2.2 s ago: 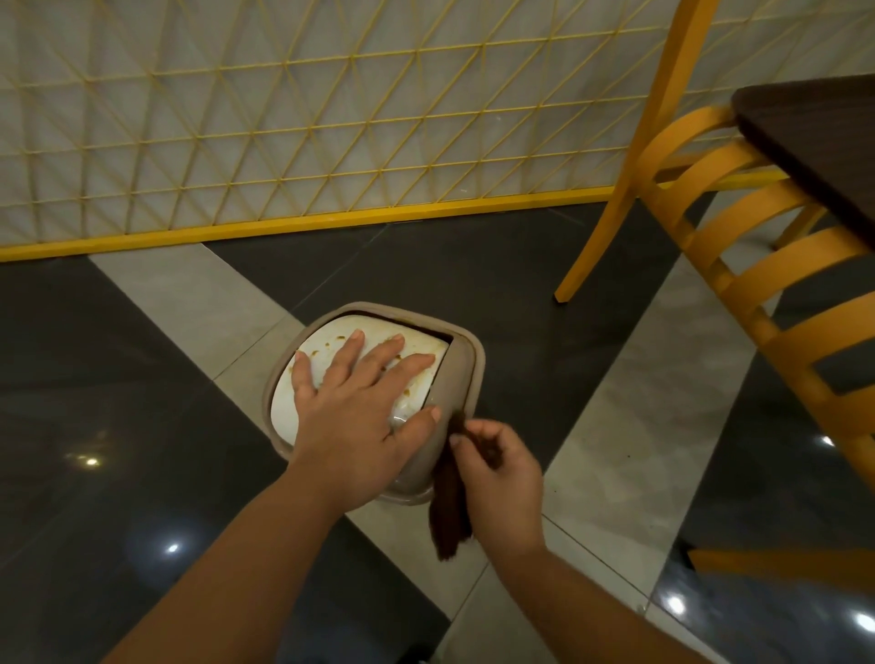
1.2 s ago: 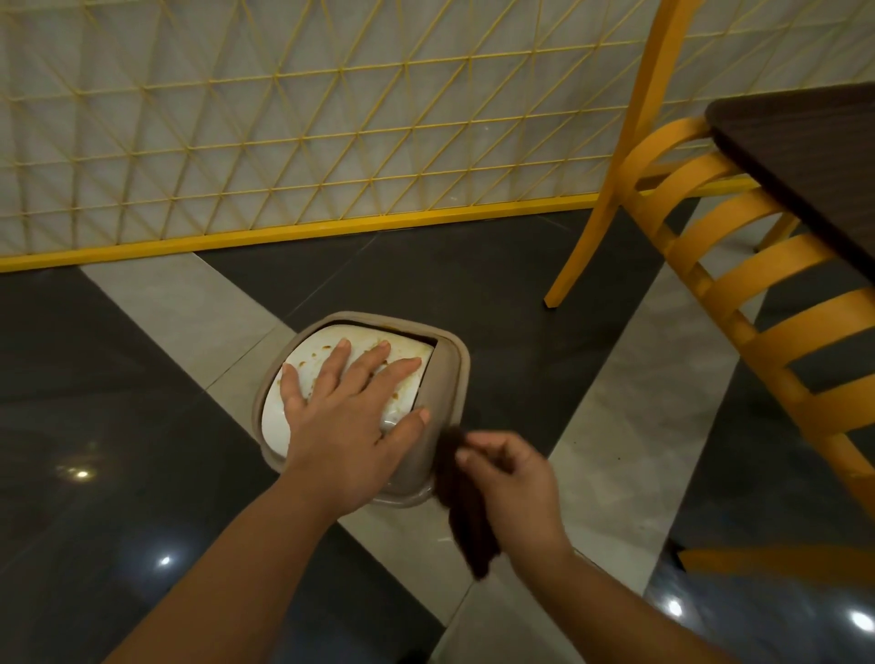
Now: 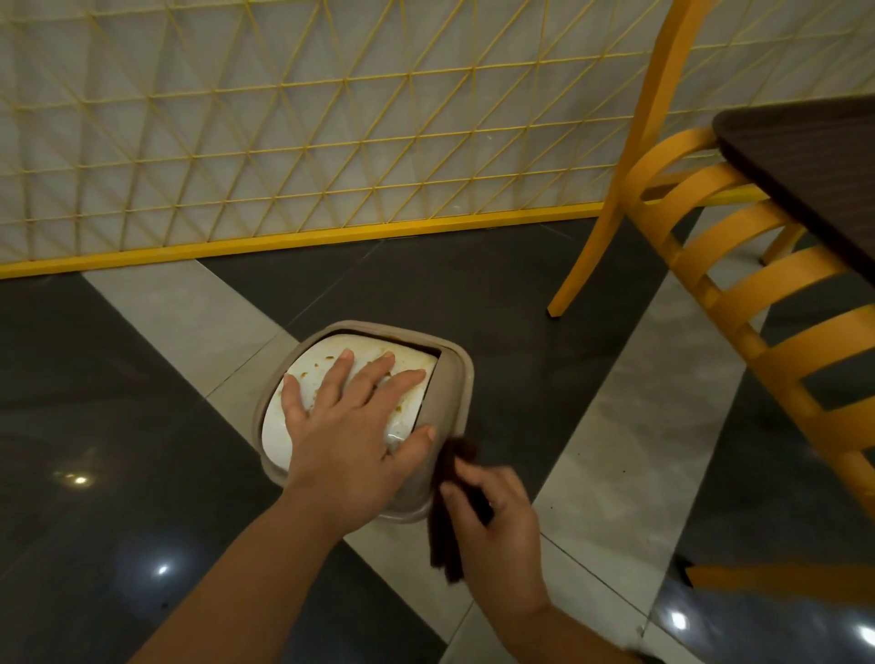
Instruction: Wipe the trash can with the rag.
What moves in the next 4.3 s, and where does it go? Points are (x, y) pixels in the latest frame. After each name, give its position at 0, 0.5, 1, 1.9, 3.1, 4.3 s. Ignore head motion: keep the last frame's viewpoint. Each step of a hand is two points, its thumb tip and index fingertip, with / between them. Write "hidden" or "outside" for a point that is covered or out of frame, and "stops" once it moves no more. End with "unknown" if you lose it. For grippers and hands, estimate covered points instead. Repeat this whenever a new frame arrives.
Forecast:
beige trash can with white swing lid: (365, 418) (366, 418) (366, 418) (366, 420) (358, 439) (377, 436)
dark brown rag: (447, 504) (465, 441) (463, 436) (455, 353) (473, 464) (478, 449)
left hand: (426, 421)/(419, 362) (428, 419)/(420, 362) (426, 415)/(419, 359) (436, 497)/(426, 370) (352, 411)/(313, 350) (383, 417)/(353, 357)
right hand: (443, 484)/(440, 462) (452, 451)/(454, 422) (455, 448)/(453, 424) (464, 359)/(452, 341) (476, 485)/(460, 461) (485, 459)/(469, 439)

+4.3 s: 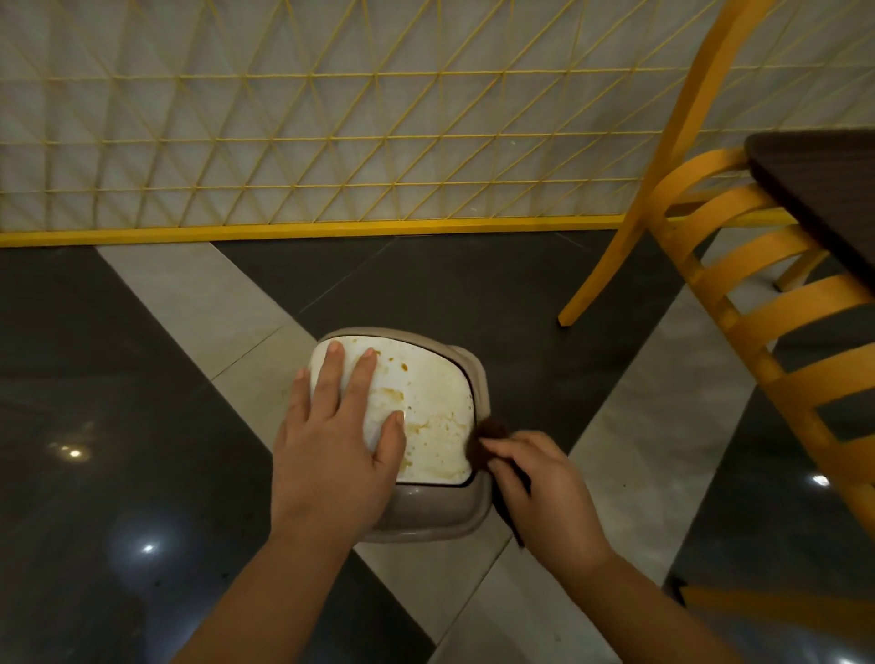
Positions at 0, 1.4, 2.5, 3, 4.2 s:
beige trash can with white swing lid: (390, 431) (395, 429) (391, 428) (409, 447) (426, 444)
dark brown rag: (487, 452) (485, 518) (476, 419) (496, 384) (495, 354)
left hand: (397, 413)/(371, 350) (398, 410)/(368, 348) (397, 407)/(362, 347) (398, 446)/(380, 367) (433, 432)/(410, 357)
right hand: (493, 463)/(478, 441) (498, 563)/(485, 534) (484, 419)/(473, 400) (505, 392)/(497, 372) (503, 356)/(498, 344)

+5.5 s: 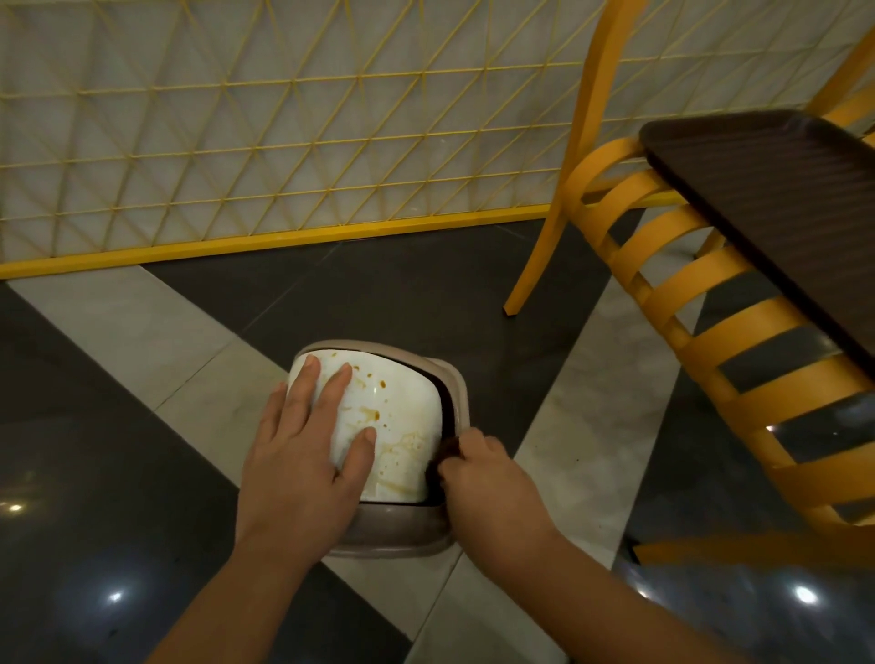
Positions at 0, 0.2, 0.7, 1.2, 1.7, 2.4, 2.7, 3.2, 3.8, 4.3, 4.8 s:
dark brown rag: (440, 465) (460, 549) (424, 429) (425, 424) (405, 450) (484, 451) (477, 517) (470, 428) (417, 334) (400, 369) (409, 388)
left hand: (368, 429)/(345, 366) (375, 426)/(355, 364) (354, 415)/(358, 364) (351, 414)/(355, 363) (352, 414)/(356, 363) (359, 414)/(357, 363) (358, 412)/(358, 363) (358, 409)/(357, 359) (357, 414)/(354, 358) (348, 412)/(336, 354) (343, 414)/(333, 355)
right hand: (440, 480)/(436, 460) (431, 479)/(412, 489) (431, 431)/(419, 403) (432, 429)/(418, 406) (412, 466)/(398, 442) (482, 421)/(472, 401) (475, 501)/(461, 475) (474, 444)/(471, 409) (423, 343)/(413, 333) (410, 382)/(389, 349) (412, 393)/(404, 361)

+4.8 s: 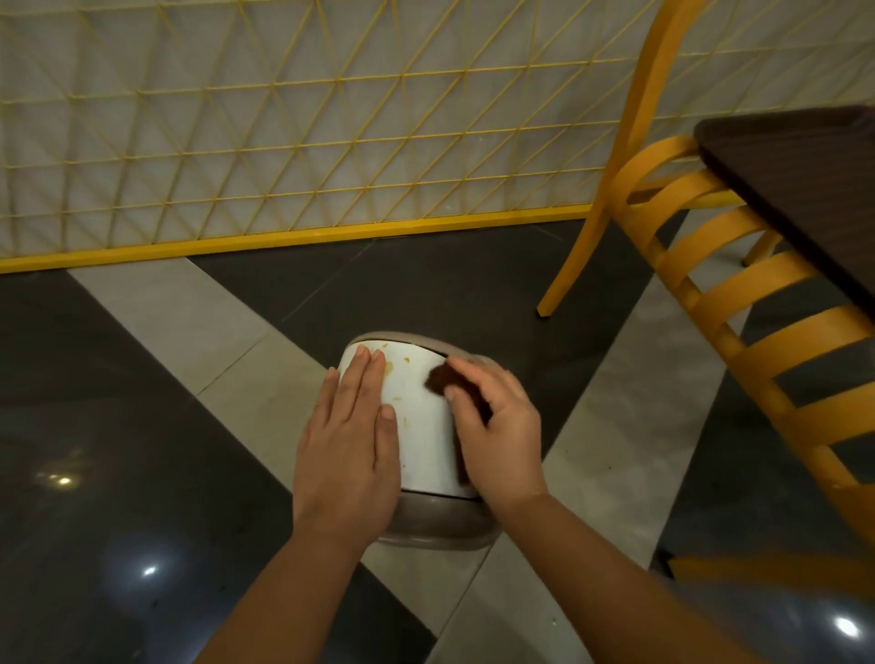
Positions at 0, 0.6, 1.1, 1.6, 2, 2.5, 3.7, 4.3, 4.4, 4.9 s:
beige trash can with white swing lid: (416, 438) (418, 436) (422, 436) (421, 439) (422, 438) (409, 441) (386, 453) (412, 473) stops
dark brown rag: (448, 385) (441, 461) (484, 449) (486, 481) (499, 488) (475, 366) (402, 386) (453, 390) (445, 406) (496, 451)
left hand: (387, 407)/(376, 349) (386, 404)/(378, 347) (390, 403)/(382, 347) (390, 403)/(382, 347) (397, 406)/(386, 349) (417, 421)/(335, 370) (414, 490)/(339, 364) (402, 523)/(384, 366) (404, 522)/(384, 366) (401, 512)/(383, 361)
right hand: (451, 389)/(445, 358) (445, 485)/(428, 460) (491, 457)/(479, 434) (484, 492)/(477, 468) (502, 501)/(491, 488) (475, 352)/(467, 331) (415, 423)/(396, 400) (459, 379)/(442, 362) (457, 427)/(435, 410) (490, 400)/(474, 389)

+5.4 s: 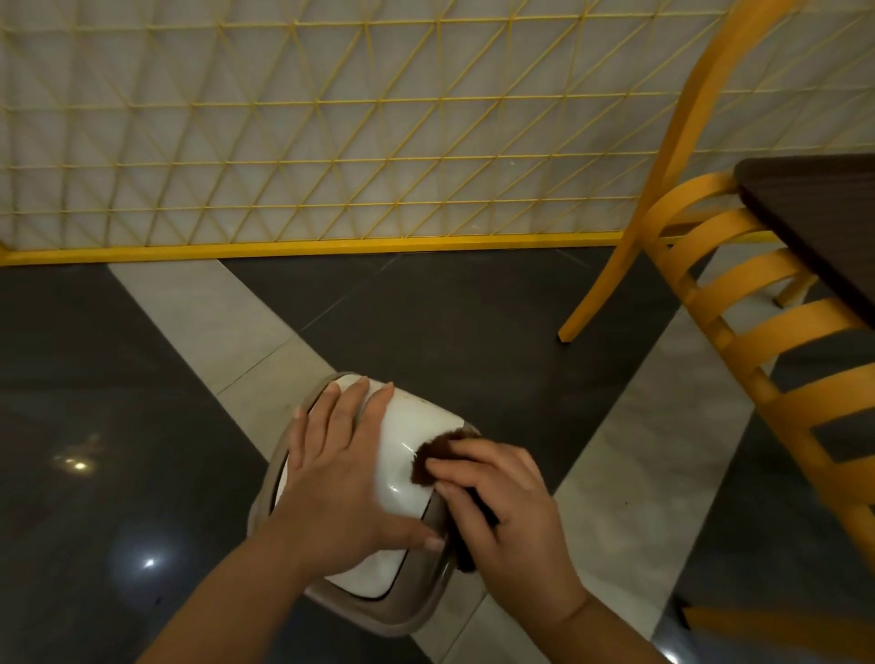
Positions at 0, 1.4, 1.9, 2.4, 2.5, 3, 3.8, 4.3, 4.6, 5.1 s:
beige trash can with white swing lid: (369, 496) (351, 502) (359, 495) (369, 492) (369, 491) (359, 493) stops
dark brown rag: (437, 463) (459, 496) (459, 541) (465, 542) (431, 487) (424, 515) (439, 529) (430, 532) (416, 386) (398, 402)
left hand: (444, 536)/(386, 373) (361, 436)/(317, 382) (374, 438)/(361, 373) (385, 436)/(382, 374) (386, 437)/(384, 375) (383, 445)/(386, 378) stops
right hand: (446, 475)/(427, 453) (453, 494)/(444, 458) (455, 523)/(444, 491) (458, 517)/(452, 486) (437, 478)/(426, 450) (427, 497)/(416, 469) (443, 514)/(426, 489) (432, 526)/(416, 495) (429, 383)/(416, 361) (418, 395)/(402, 363)

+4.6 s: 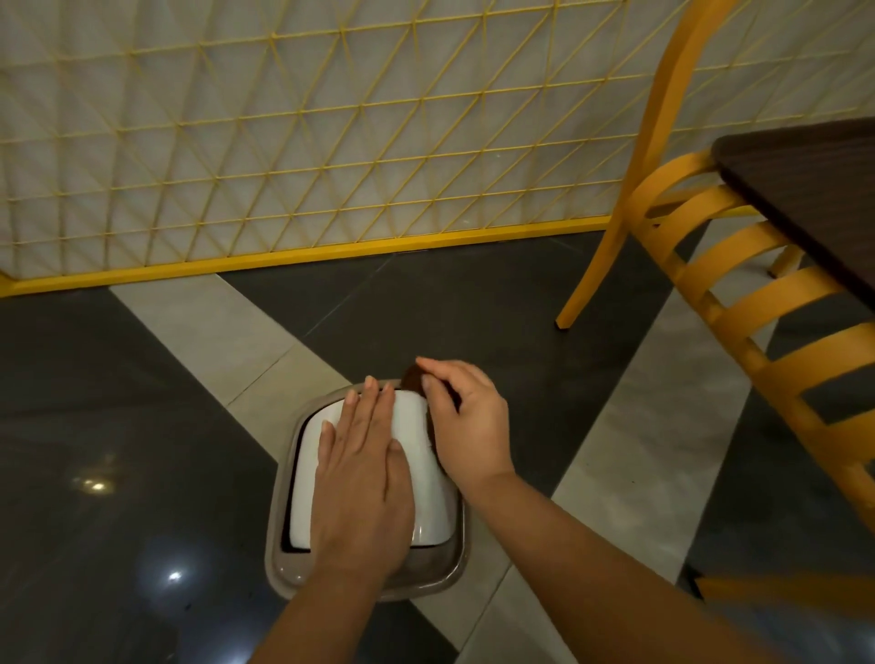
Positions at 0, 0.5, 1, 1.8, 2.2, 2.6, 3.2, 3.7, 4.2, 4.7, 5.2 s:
beige trash can with white swing lid: (369, 489) (369, 490) (369, 489) (371, 487) (367, 488) (366, 489) (364, 477) (361, 495) (466, 526) (468, 525) (478, 526)
dark brown rag: (417, 382) (401, 398) (430, 516) (449, 404) (455, 485) (418, 492) (415, 461) (401, 464) (475, 406) (465, 421) (496, 418)
left hand: (390, 440)/(386, 379) (392, 442)/(384, 380) (391, 440)/(385, 381) (392, 441)/(385, 380) (391, 440)/(386, 379) (378, 440)/(386, 378) (351, 390)/(355, 355) (331, 400)/(324, 374) (415, 523)/(375, 445) (414, 525)/(388, 462) (420, 517)/(381, 451)
right hand: (429, 378)/(415, 358) (419, 391)/(401, 361) (427, 515)/(440, 453) (458, 392)/(458, 372) (456, 477)/(460, 446) (396, 504)/(428, 439) (416, 459)/(407, 413) (411, 483)/(380, 443) (490, 422)/(477, 385) (421, 471)/(401, 429) (507, 403)/(496, 383)

